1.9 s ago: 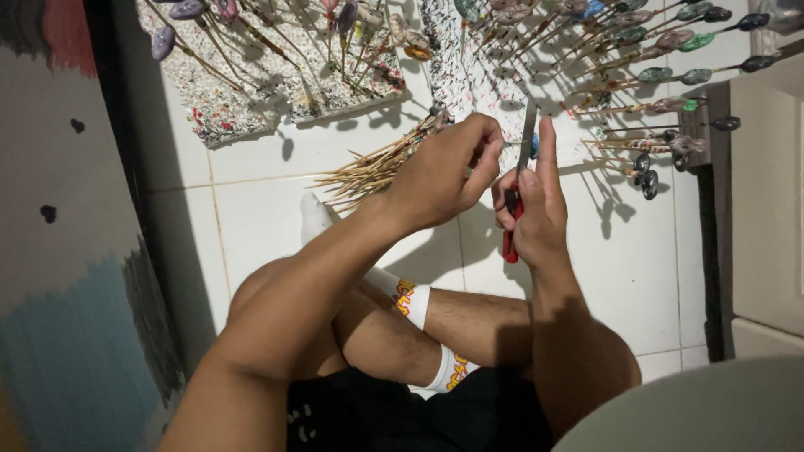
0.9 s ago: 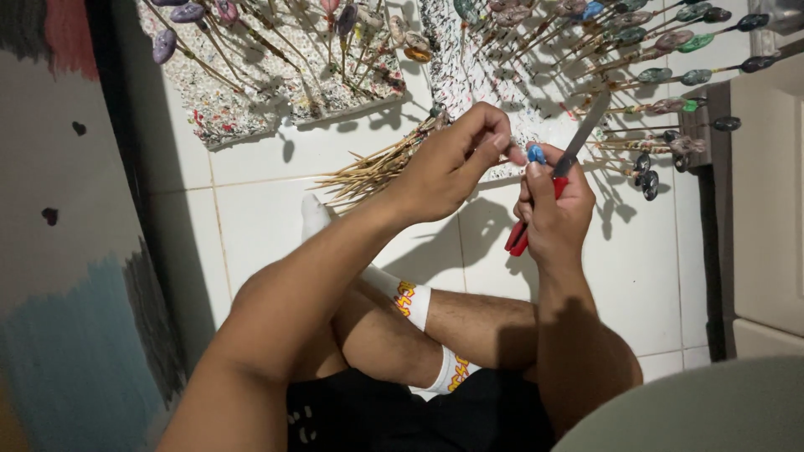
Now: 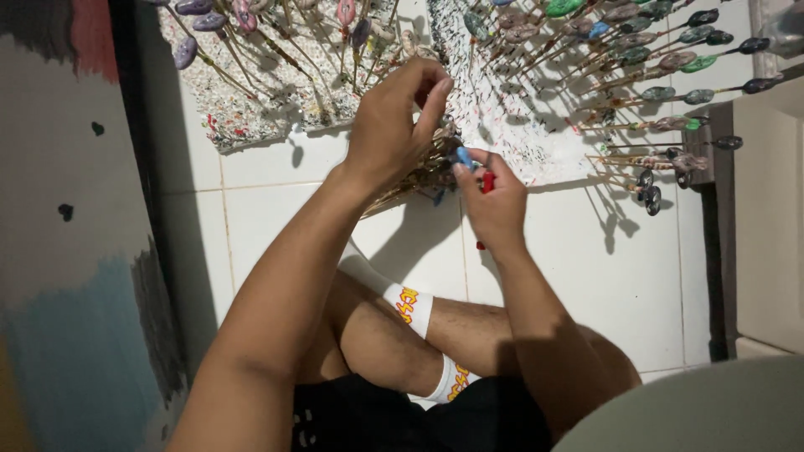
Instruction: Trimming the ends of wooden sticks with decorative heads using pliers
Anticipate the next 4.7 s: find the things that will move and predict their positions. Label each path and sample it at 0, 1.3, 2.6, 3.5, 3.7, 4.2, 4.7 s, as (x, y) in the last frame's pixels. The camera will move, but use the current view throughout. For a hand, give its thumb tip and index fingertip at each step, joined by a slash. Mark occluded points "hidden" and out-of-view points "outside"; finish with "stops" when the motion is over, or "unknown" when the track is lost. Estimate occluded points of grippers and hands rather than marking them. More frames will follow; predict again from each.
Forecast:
red utility knife: (487, 185) (564, 141) (601, 190) (523, 218) (518, 218) (518, 218) (520, 212)
wooden stick with mauve head: hidden hidden (567, 149) (528, 127) (525, 125) (522, 125) (531, 142)
left hand: (446, 87)/(444, 89) (489, 120)/(486, 92) (540, 165)/(553, 145) (503, 142)/(505, 137) (498, 139)/(503, 129) (497, 135)/(497, 135) (502, 147)/(500, 157)
right hand: (460, 172)/(464, 153) (544, 117)/(549, 106) (568, 167)/(586, 149) (533, 207)/(545, 160) (526, 210)/(535, 161) (526, 206)/(534, 158) (532, 193)/(547, 145)

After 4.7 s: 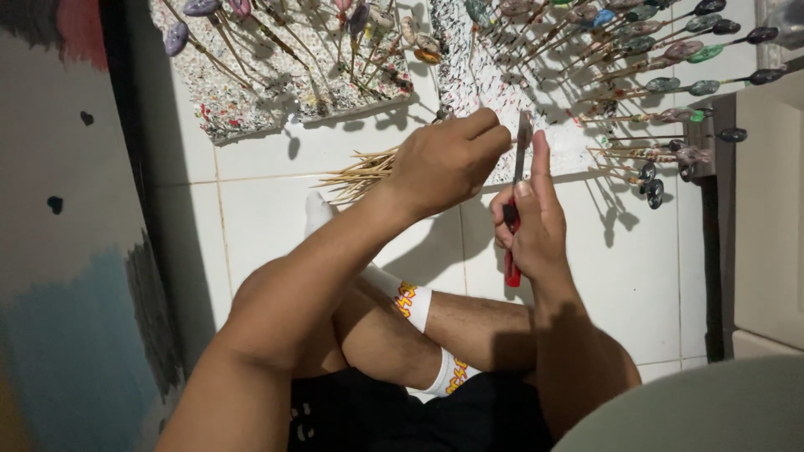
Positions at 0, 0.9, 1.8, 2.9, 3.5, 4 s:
red utility knife: (515, 205) (510, 196) (509, 197) (549, 182) (558, 178) (558, 177)
wooden stick with mauve head: (526, 133) (523, 133) (514, 113) (519, 175) (528, 176) (528, 179)
left hand: (497, 138)/(494, 149) (495, 132)/(491, 137) (491, 130)/(472, 138) (501, 187)/(504, 181) (510, 189)/(510, 186) (513, 191)/(510, 184)
right hand: (527, 185)/(543, 137) (525, 177)/(547, 130) (521, 180)/(541, 133) (531, 171)/(520, 162) (546, 165)/(530, 166) (541, 169)/(532, 162)

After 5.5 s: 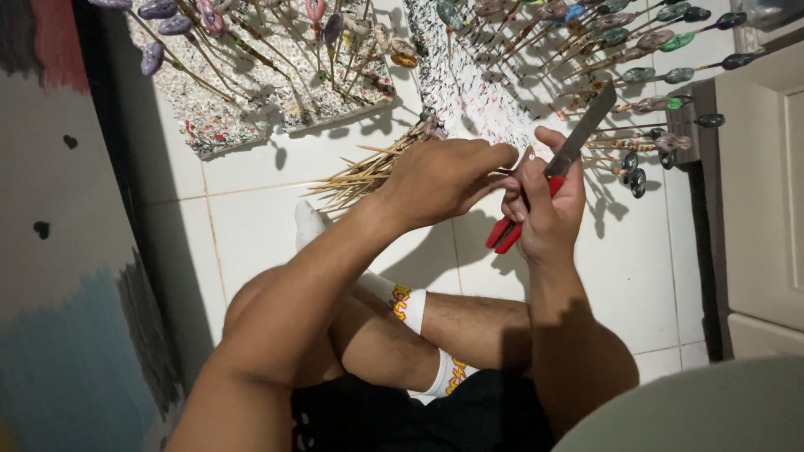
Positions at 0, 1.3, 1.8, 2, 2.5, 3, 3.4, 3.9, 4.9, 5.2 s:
red utility knife: (554, 173) (524, 200) (501, 201) (499, 200) (506, 193) (505, 191) (541, 180) (545, 177) (548, 169) (556, 164)
wooden stick with mauve head: (523, 163) (509, 146) (504, 128) (503, 127) (519, 150) (509, 159) (508, 163) (509, 164) (507, 158) (463, 116)
left hand: (505, 181)/(509, 163) (481, 151)/(482, 147) (474, 137)/(472, 139) (476, 135)/(473, 138) (483, 158)/(487, 152) (479, 160)/(490, 144) (488, 162)/(486, 155) (491, 173)/(489, 159) (480, 171)/(489, 148) (434, 135)/(433, 125)
right hand: (534, 160)/(542, 135) (535, 181)/(526, 141) (506, 190)/(511, 142) (504, 186)/(507, 141) (517, 176)/(521, 130) (515, 174)/(523, 130) (521, 167)/(520, 139) (522, 163)/(514, 164) (527, 154)/(518, 151) (520, 163)/(534, 138)

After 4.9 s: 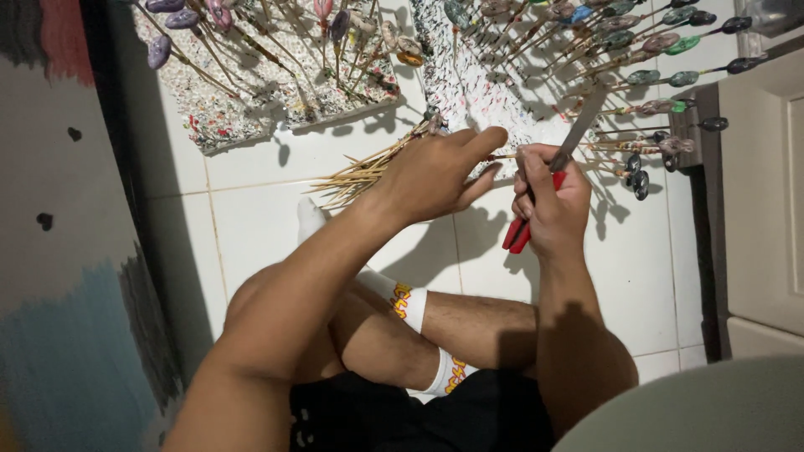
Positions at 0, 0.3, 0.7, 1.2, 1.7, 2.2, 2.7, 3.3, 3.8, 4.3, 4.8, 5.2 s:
red utility knife: (555, 169) (563, 164) (564, 161) (583, 109) (584, 7) (693, 176) (646, 183) (536, 186) (509, 202) (505, 203) (516, 202) (522, 199)
wooden stick with mauve head: (515, 157) (471, 115) (445, 144) hidden hidden hidden hidden hidden hidden hidden hidden hidden
wooden stick with green head: hidden hidden outside outside outside (678, 122) (610, 150) (513, 130) (510, 108) (504, 110) (523, 128) (531, 150)
left hand: (488, 170)/(498, 147) (442, 133)/(441, 123) (422, 152)/(430, 147) (447, 118)/(443, 96) (453, 107)/(445, 88) (481, 113)/(478, 92) (523, 159)/(537, 119) (490, 135)/(502, 129) (486, 123)/(486, 118) (479, 118)/(474, 126) (494, 139)/(488, 157) (501, 150)/(492, 161)
right hand: (535, 154)/(526, 151) (528, 163)/(542, 138) (530, 160)/(542, 134) (551, 92)/(564, 80) (543, 1)/outside (659, 136)/(708, 99) (605, 166)/(643, 124) (551, 171)/(540, 131) (519, 190)/(524, 141) (513, 191)/(518, 143) (526, 185)/(538, 136) (534, 178)/(548, 132)

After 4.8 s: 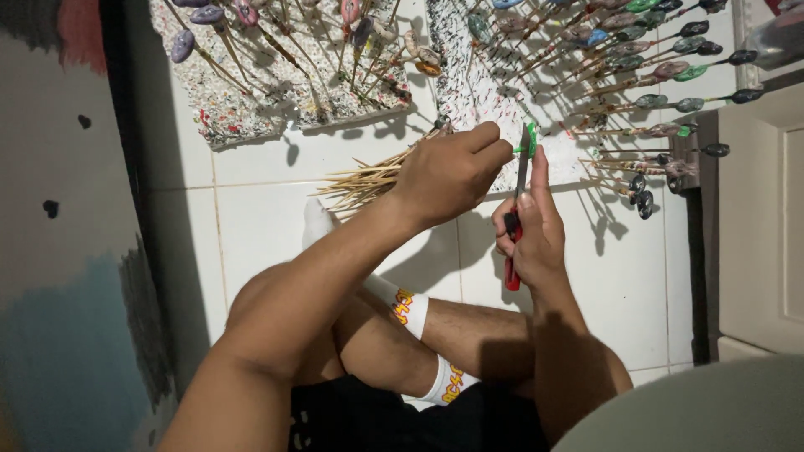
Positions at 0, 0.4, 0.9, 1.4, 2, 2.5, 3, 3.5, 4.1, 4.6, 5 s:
red utility knife: (516, 211) (522, 209) (511, 206) (505, 208) (500, 213) (498, 212) (500, 211) (555, 201) stops
wooden stick with green head: (529, 139) (535, 161) (521, 154) (520, 144) (511, 130) (505, 127) (506, 117) (539, 179) (531, 190) (533, 192) (529, 197)
left hand: (500, 149)/(492, 165) (506, 160)/(496, 170) (493, 147)/(486, 162) (485, 140)/(479, 151) (487, 136)/(471, 146) (480, 134)/(462, 140) (481, 130)/(463, 135) (512, 184)/(509, 182) (516, 202)/(516, 197) (514, 207)/(503, 203) (516, 214)/(510, 192)
right hand: (527, 195)/(540, 149) (535, 189)/(550, 145) (525, 187)/(542, 146) (518, 190)/(531, 149) (512, 191)/(526, 150) (508, 194)/(518, 151) (509, 195)/(522, 149) (555, 186)/(542, 165) (538, 193)/(533, 174) (531, 196)/(534, 174) (544, 189)/(539, 177)

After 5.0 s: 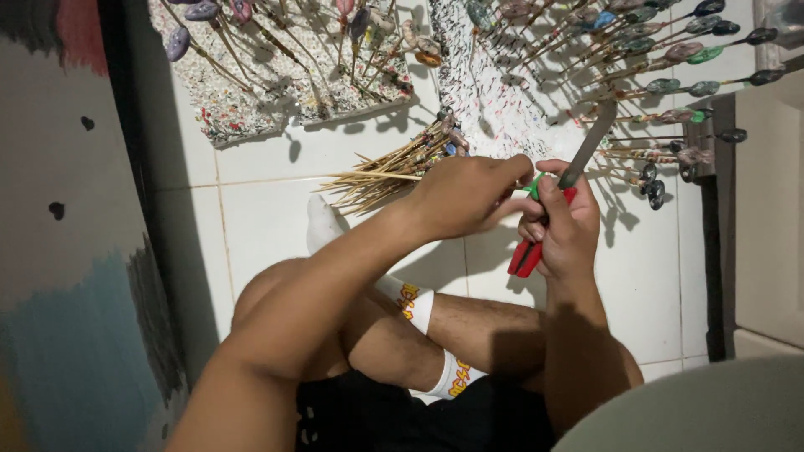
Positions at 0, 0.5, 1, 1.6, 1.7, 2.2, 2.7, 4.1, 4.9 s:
red utility knife: (565, 188) (566, 187) (572, 194) (571, 194) (573, 196) (574, 189) (538, 209) (521, 211) (524, 207)
wooden stick with green head: (535, 186) (537, 189) (546, 180) (536, 184) (527, 183) (531, 176) (532, 142) (536, 146) (530, 161)
left hand: (521, 203)/(516, 181) (519, 198)/(521, 175) (527, 195)/(536, 174) (522, 194)/(521, 180) (514, 189)/(507, 182) (500, 176)/(499, 170) (503, 158)/(501, 145) (498, 158)/(497, 148) (503, 165)/(501, 152)
right hand: (551, 177)/(546, 165) (556, 177)/(545, 176) (562, 175)/(548, 188) (560, 179)/(547, 190) (550, 182)/(554, 174) (545, 184)/(546, 174) (555, 192)/(562, 142) (532, 193)/(532, 155) (533, 184)/(525, 150)

